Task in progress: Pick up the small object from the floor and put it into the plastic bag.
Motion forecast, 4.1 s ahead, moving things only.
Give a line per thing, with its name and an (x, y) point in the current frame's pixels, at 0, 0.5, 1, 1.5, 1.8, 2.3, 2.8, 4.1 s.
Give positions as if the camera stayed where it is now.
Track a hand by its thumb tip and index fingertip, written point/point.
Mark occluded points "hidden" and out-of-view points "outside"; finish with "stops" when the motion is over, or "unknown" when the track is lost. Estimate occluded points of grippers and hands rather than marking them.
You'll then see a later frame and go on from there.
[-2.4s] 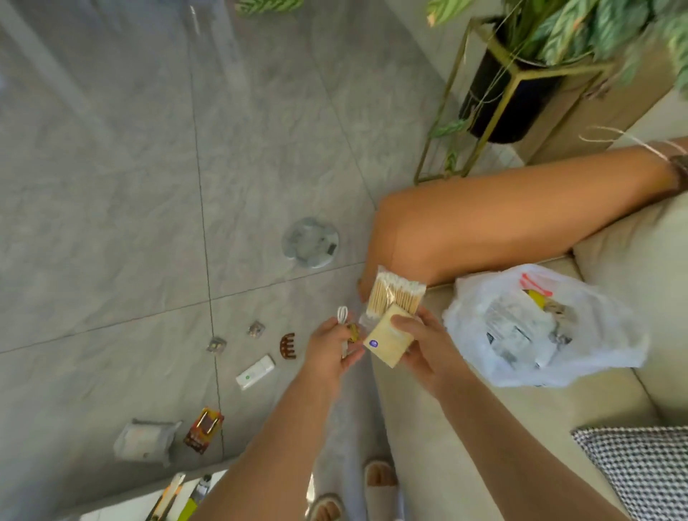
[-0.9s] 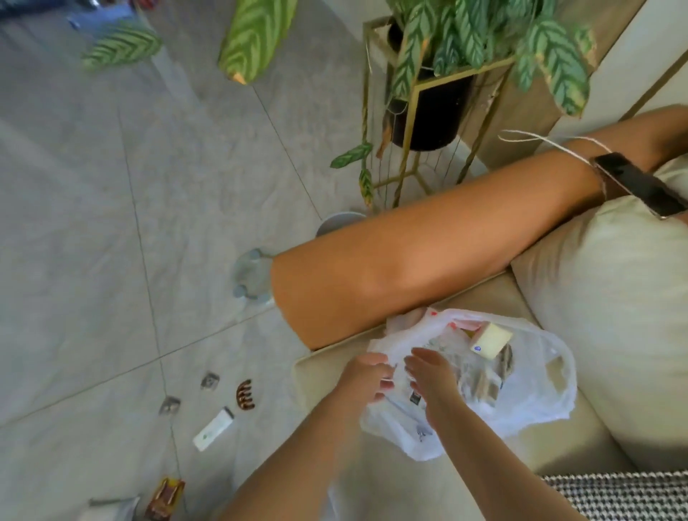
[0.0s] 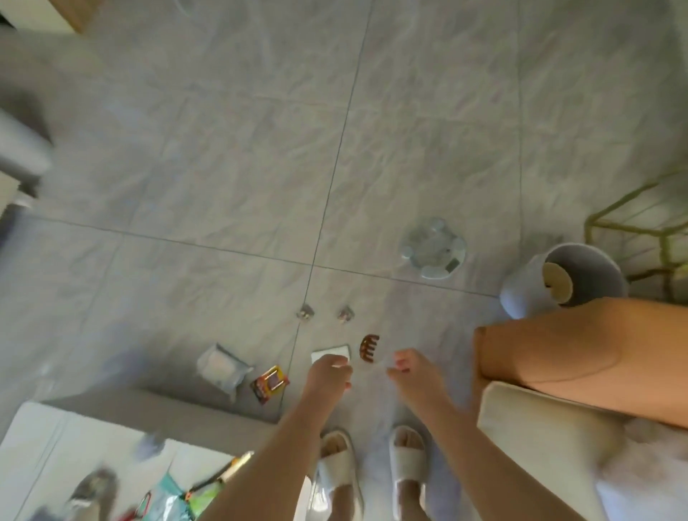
flat white rectangular box: (331, 353) (331, 353) (331, 353) (336, 356) (334, 355) (320, 342) (322, 335) outside
brown hair claw clip: (369, 347) (369, 347) (369, 347) (363, 339) (358, 326) (349, 305) (358, 308) outside
small clear box of pins: (345, 314) (345, 314) (345, 314) (345, 314) (345, 314) (341, 316) (352, 317) outside
left hand: (346, 372)/(348, 365) (335, 339)/(335, 335) (331, 344)/(329, 338) (332, 356)/(327, 345) (332, 356)/(323, 350) (323, 344)/(315, 346) (324, 327)/(317, 330) outside
right hand: (388, 370)/(392, 358) (373, 333)/(373, 327) (361, 339)/(362, 333) (356, 348)/(368, 330) (360, 325)/(359, 311) (336, 321)/(342, 304) (340, 321)/(355, 298) outside

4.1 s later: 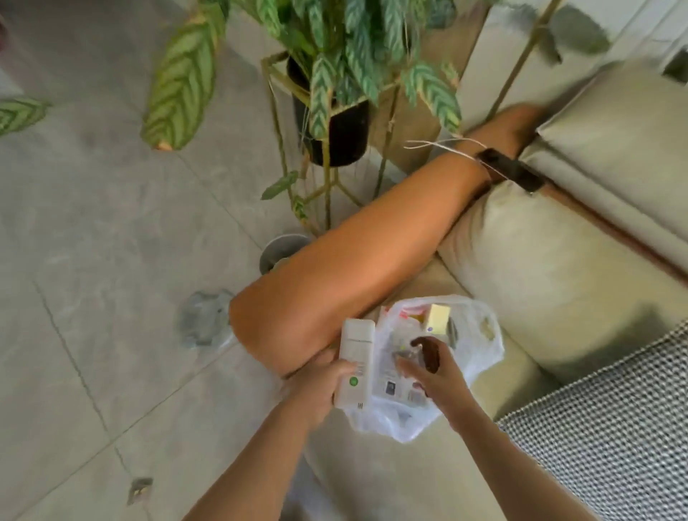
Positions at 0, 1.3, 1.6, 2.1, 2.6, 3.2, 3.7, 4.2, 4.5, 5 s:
flat white rectangular box: (355, 362) (391, 352) hidden hidden hidden hidden hidden hidden hidden hidden
red and yellow battery pack: outside outside outside outside outside outside outside outside outside (139, 494)
left hand: (354, 370)/(361, 351) (275, 417)/(276, 405) (142, 506)/(148, 493) outside outside outside outside outside outside outside
right hand: (397, 362)/(410, 345) (302, 380)/(297, 383) (179, 452)/(182, 457) outside outside outside outside outside outside (117, 512)/(122, 503)

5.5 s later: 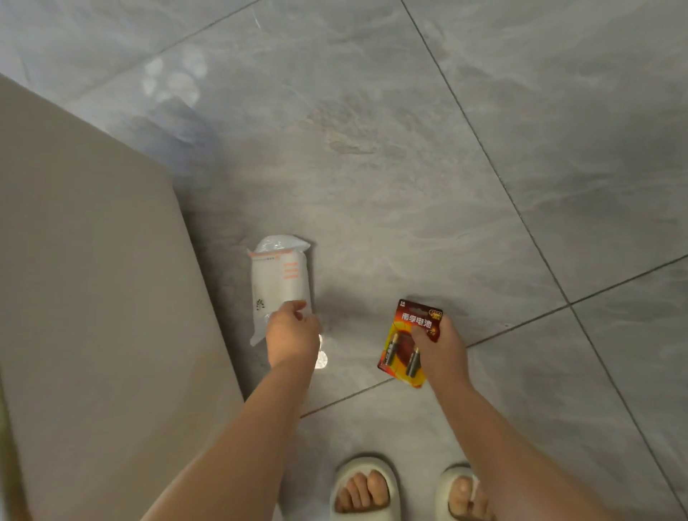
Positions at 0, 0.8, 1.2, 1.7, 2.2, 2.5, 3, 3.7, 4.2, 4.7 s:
red and yellow battery pack: (410, 343) (386, 315) (518, 299) hidden hidden hidden hidden hidden hidden hidden
white soft plastic packet: (279, 286) (295, 286) (307, 269) hidden hidden hidden hidden hidden hidden hidden
left hand: (305, 314)/(300, 300) (319, 294)/(288, 299) (278, 266)/(267, 273) unknown
right hand: (415, 325)/(419, 320) (387, 291)/(393, 285) (573, 241)/(572, 218) unknown

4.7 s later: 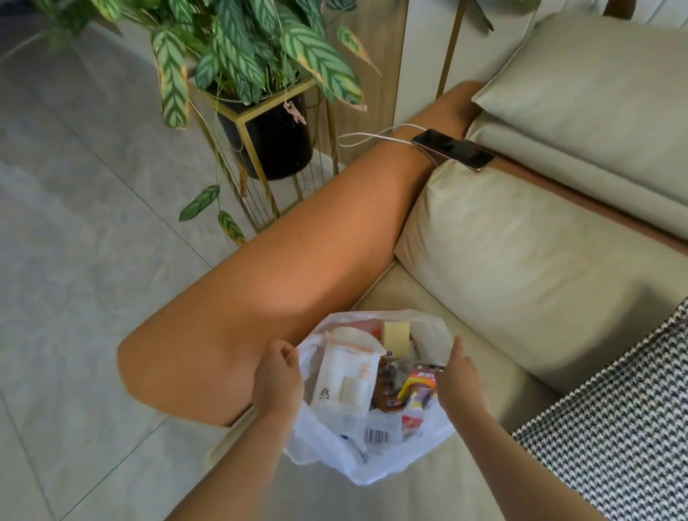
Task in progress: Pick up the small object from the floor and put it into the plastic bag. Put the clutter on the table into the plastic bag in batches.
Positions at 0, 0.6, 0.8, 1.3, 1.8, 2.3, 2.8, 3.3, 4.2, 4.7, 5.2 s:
white plastic bag: (368, 397) (372, 375) (360, 370) (349, 369) (360, 369) stops
left hand: (288, 347)/(293, 351) (287, 333)/(275, 333) (270, 312)/(275, 314) (287, 344)/(214, 345) (266, 415)/(233, 374) (247, 378)/(238, 394) outside outside outside outside outside
right hand: (442, 376)/(458, 341) (478, 333)/(464, 310) (451, 342)/(440, 313) (437, 323)/(428, 306) (469, 311)/(461, 301) (454, 335)/(452, 322) (245, 489)/(249, 473) outside outside outside outside

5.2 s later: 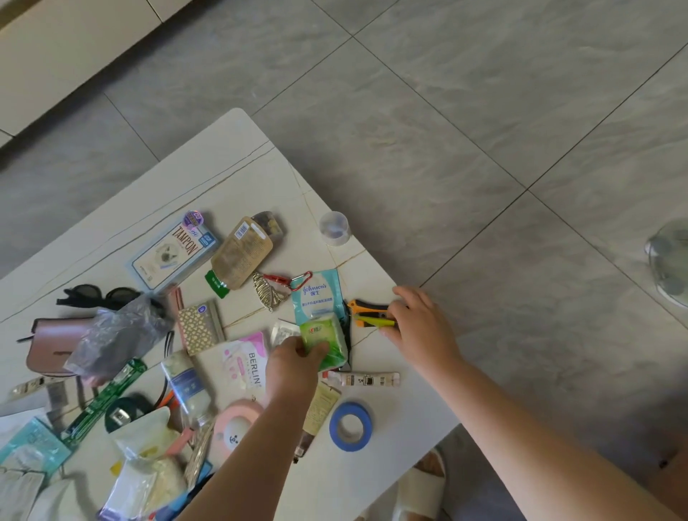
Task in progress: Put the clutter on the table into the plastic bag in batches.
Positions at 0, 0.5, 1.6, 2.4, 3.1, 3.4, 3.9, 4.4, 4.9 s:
green tissue packet: (324, 341) (356, 341) (364, 318) hidden hidden hidden outside outside outside
lime green tube with dark cap: (376, 320) (394, 335) (448, 334) hidden hidden hidden outside hidden hidden
orange and black utility knife: (365, 308) (388, 317) (429, 322) hidden hidden hidden outside outside outside
black pen-like stick: (346, 335) (356, 311) (373, 293) hidden hidden hidden hidden hidden hidden
left hand: (323, 339)/(316, 347) (355, 341)/(325, 324) (361, 320)/(355, 310) unknown
right hand: (380, 322)/(388, 310) (392, 342)/(405, 327) (428, 352)/(435, 354) unknown

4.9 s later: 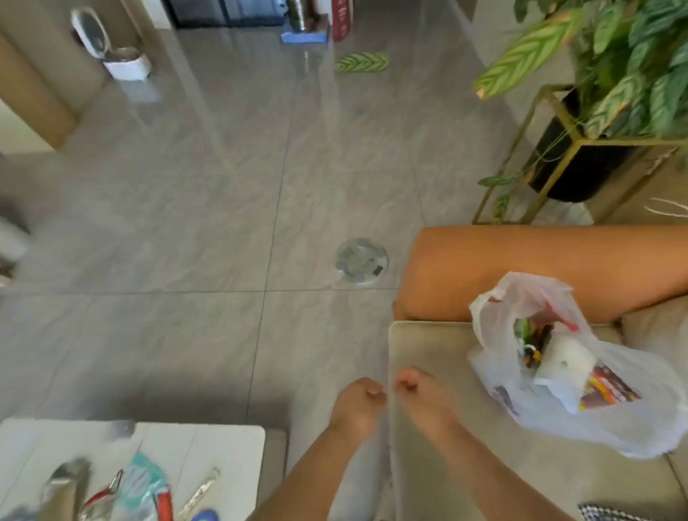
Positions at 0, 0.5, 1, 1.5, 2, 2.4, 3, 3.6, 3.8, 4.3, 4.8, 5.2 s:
blue tape roll: (205, 516) (205, 516) (205, 516) (205, 516) (205, 516) (212, 520) outside outside (145, 506) (208, 422) (461, 363) (563, 352)
pale yellow cream tube: outside outside outside outside outside (190, 517) outside outside (117, 507) (173, 412) (432, 332) (543, 320)
slim white sachet: (200, 492) (200, 492) (200, 492) (190, 511) (193, 502) (200, 487) (201, 474) (201, 458) (206, 435) (306, 396) (570, 389) hidden
red lighter: (163, 505) (163, 505) (163, 505) (163, 505) (163, 505) (163, 505) (163, 517) (182, 473) (182, 454) (268, 399) (555, 378) (591, 375)
left hand: (379, 394)/(381, 391) outside/(169, 520) outside outside outside outside outside outside (140, 509)/(134, 509) (201, 428)/(195, 428) (456, 361)/(454, 355) (566, 344)/(554, 338)
right hand: (396, 387)/(390, 385) (191, 481)/(194, 471) (159, 516)/(164, 505) (191, 508)/(180, 497) (191, 503)/(182, 495) (201, 491)/(199, 488) (160, 509)/(144, 503) (166, 492)/(171, 483) (161, 473)/(173, 457) (250, 411)/(253, 399) (562, 344)/(553, 371) (586, 363)/(598, 371)

